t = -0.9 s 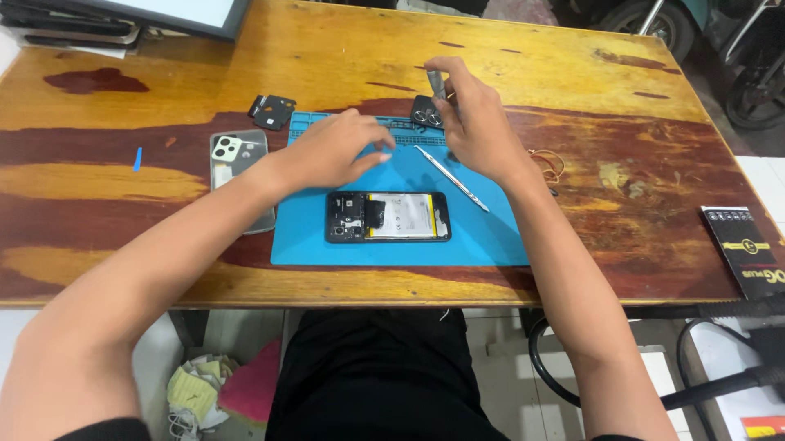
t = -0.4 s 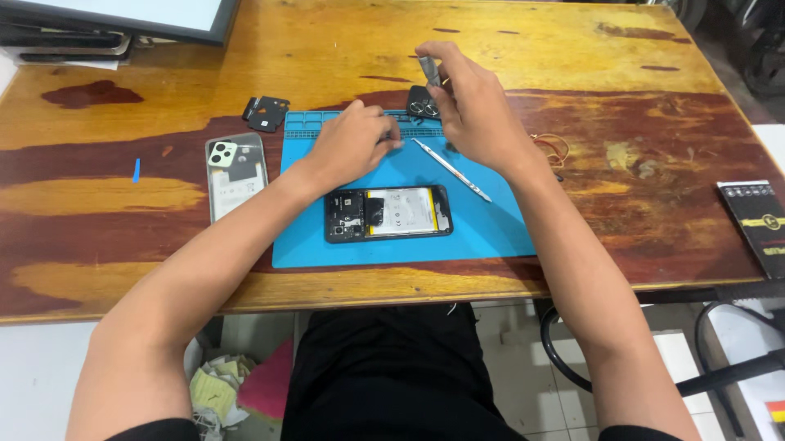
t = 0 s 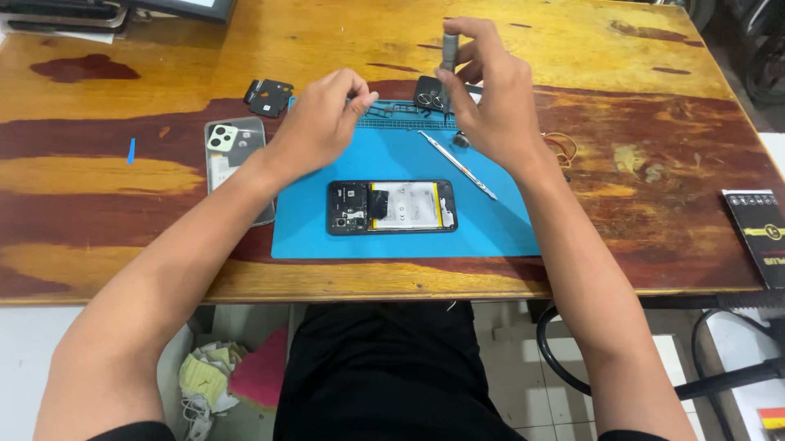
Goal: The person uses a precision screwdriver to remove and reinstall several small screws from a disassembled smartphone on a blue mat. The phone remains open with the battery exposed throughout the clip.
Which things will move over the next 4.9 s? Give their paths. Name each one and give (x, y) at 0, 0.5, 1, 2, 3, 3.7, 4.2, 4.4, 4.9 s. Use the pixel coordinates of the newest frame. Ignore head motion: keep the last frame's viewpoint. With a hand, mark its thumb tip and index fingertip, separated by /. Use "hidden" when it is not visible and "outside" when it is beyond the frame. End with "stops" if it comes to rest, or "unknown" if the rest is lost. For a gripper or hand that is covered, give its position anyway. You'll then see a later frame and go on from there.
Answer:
gray precision screwdriver: (449, 59) (428, 72) (445, 62) (430, 80) (439, 73) (486, 174) (517, 208) (507, 213) (499, 212)
tiny phone screw: (377, 97) (390, 98) (392, 104) (380, 91) (394, 99) (442, 208) (440, 202) stops
left hand: (372, 96)/(359, 99) (388, 101)/(376, 106) (391, 104)/(393, 112) (374, 73)/(375, 108) (392, 92)/(391, 112) (432, 218)/(437, 208) (435, 211)/(434, 199) stops
right hand: (441, 73)/(451, 26) (419, 79)/(438, 40) (434, 67)/(464, 33) (426, 84)/(470, 79) (431, 71)/(469, 49) (484, 174)/(520, 158) (519, 210)/(580, 221) (498, 214)/(557, 223) (493, 213)/(545, 222)

